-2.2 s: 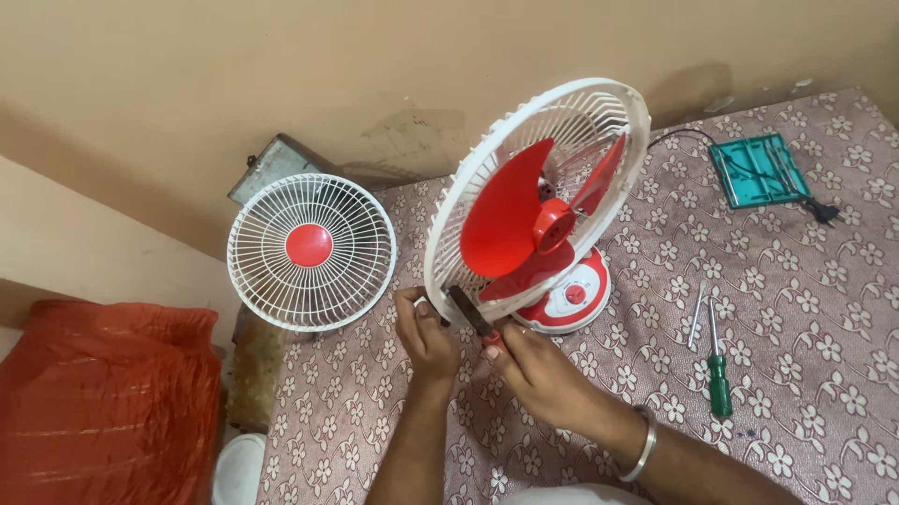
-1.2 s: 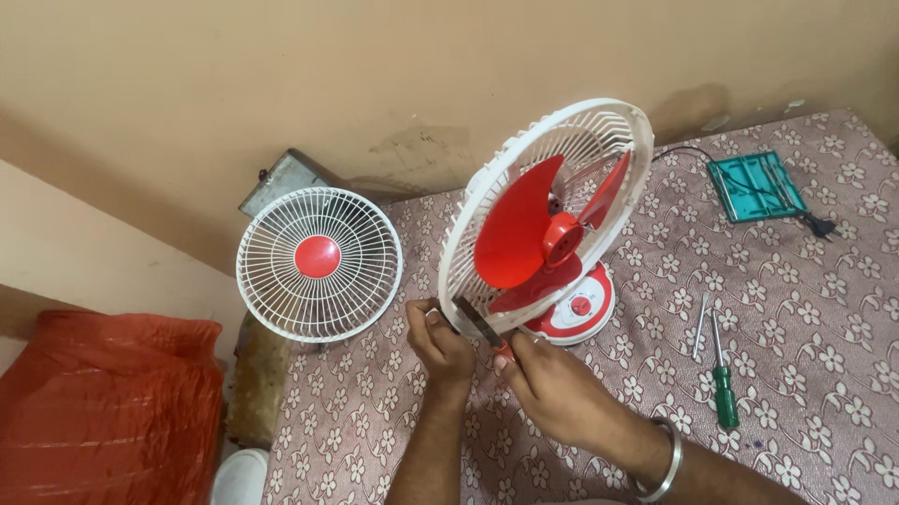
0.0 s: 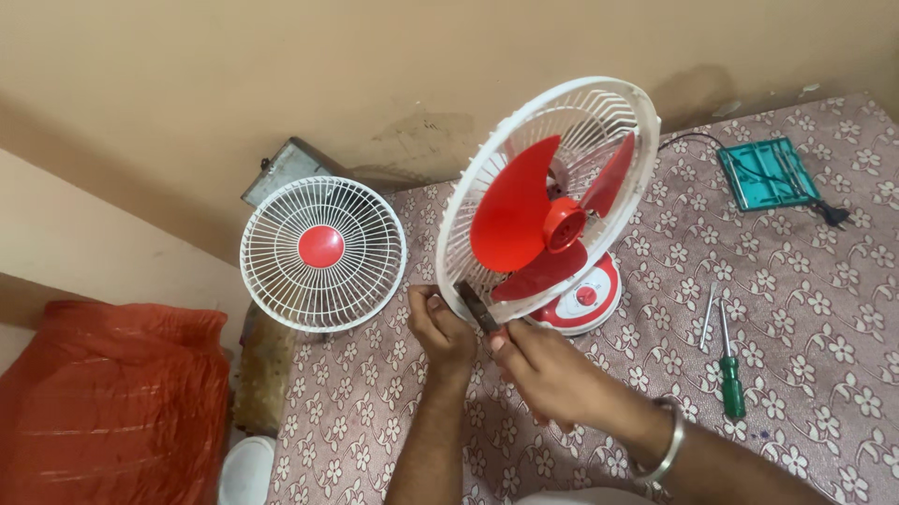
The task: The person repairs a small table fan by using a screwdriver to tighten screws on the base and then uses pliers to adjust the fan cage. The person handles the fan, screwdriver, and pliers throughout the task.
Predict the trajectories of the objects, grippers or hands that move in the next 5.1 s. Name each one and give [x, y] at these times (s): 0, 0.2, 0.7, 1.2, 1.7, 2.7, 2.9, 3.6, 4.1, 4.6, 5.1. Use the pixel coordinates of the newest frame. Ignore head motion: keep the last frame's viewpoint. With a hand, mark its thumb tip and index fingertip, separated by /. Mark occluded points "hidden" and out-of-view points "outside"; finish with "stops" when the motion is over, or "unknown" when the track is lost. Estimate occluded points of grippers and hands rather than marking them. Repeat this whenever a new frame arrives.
red-handled pliers: [494, 334] [498, 330] [498, 332] [506, 331] [505, 323] [506, 329] [501, 333] [507, 323] [510, 323] [546, 326] [523, 282]
right hand: [500, 342]/[507, 343] [499, 336]/[515, 348] [496, 345]/[513, 347] [492, 332]/[508, 336] [501, 323]/[527, 343] [507, 346]/[521, 337] [499, 348]/[514, 347] [506, 332]/[526, 338] [510, 342]/[526, 335] [539, 345]/[551, 343] [551, 301]/[539, 276]

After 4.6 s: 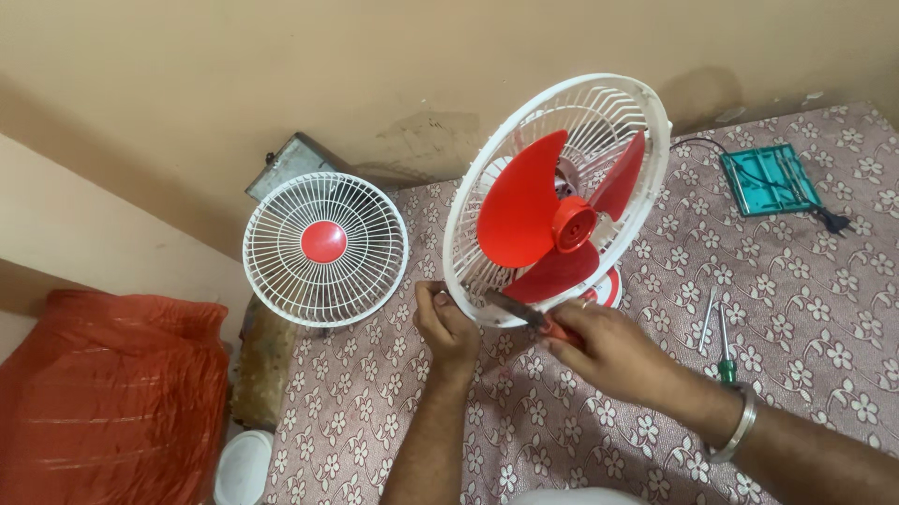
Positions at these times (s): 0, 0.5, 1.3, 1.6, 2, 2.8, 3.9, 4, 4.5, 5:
red-handled pliers: [548, 325] [527, 281] [514, 287] [509, 267] [515, 294] [538, 331] [543, 343] [554, 359] [548, 359] [528, 333]
right hand: [542, 344]/[553, 342] [554, 300]/[542, 275] [548, 300]/[529, 262] [536, 309]/[510, 275] [536, 317]/[518, 281] [543, 332]/[533, 348] [547, 384]/[525, 392] [541, 390]/[528, 396] [560, 390]/[537, 373] [540, 358]/[535, 362]

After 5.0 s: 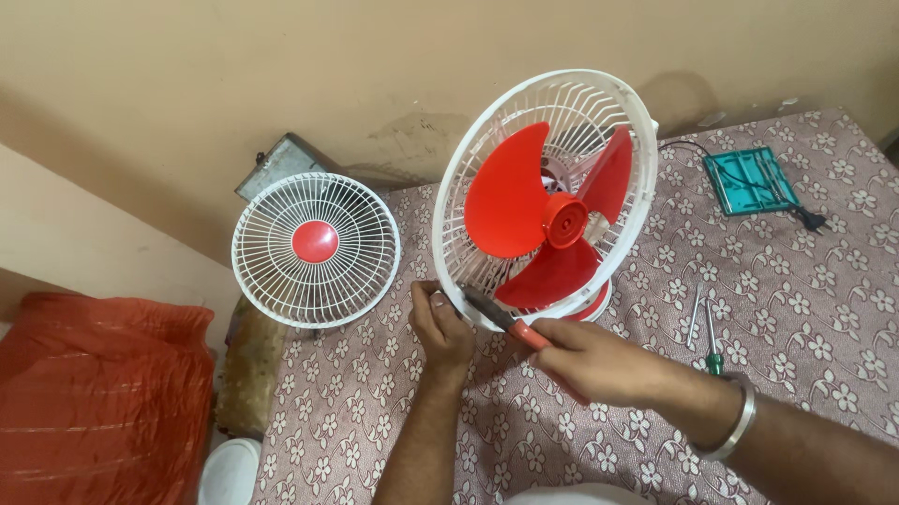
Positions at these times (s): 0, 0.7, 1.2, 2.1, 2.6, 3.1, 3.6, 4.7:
red-handled pliers: [524, 332] [507, 311] [511, 335] [508, 323] [511, 336] [527, 348] [520, 333] [514, 321]
left hand: [438, 297]/[448, 290] [435, 296]/[446, 290] [433, 296]/[445, 289] [433, 298]/[444, 290] [473, 306]/[443, 281] [482, 322]/[456, 277] [470, 310]/[447, 273] [470, 311]/[452, 276]
right hand: [536, 357]/[530, 361] [518, 331]/[541, 344] [515, 362]/[524, 352] [522, 352]/[533, 353] [517, 364]/[525, 354] [535, 365]/[525, 370] [524, 356]/[520, 338] [519, 334]/[535, 341]

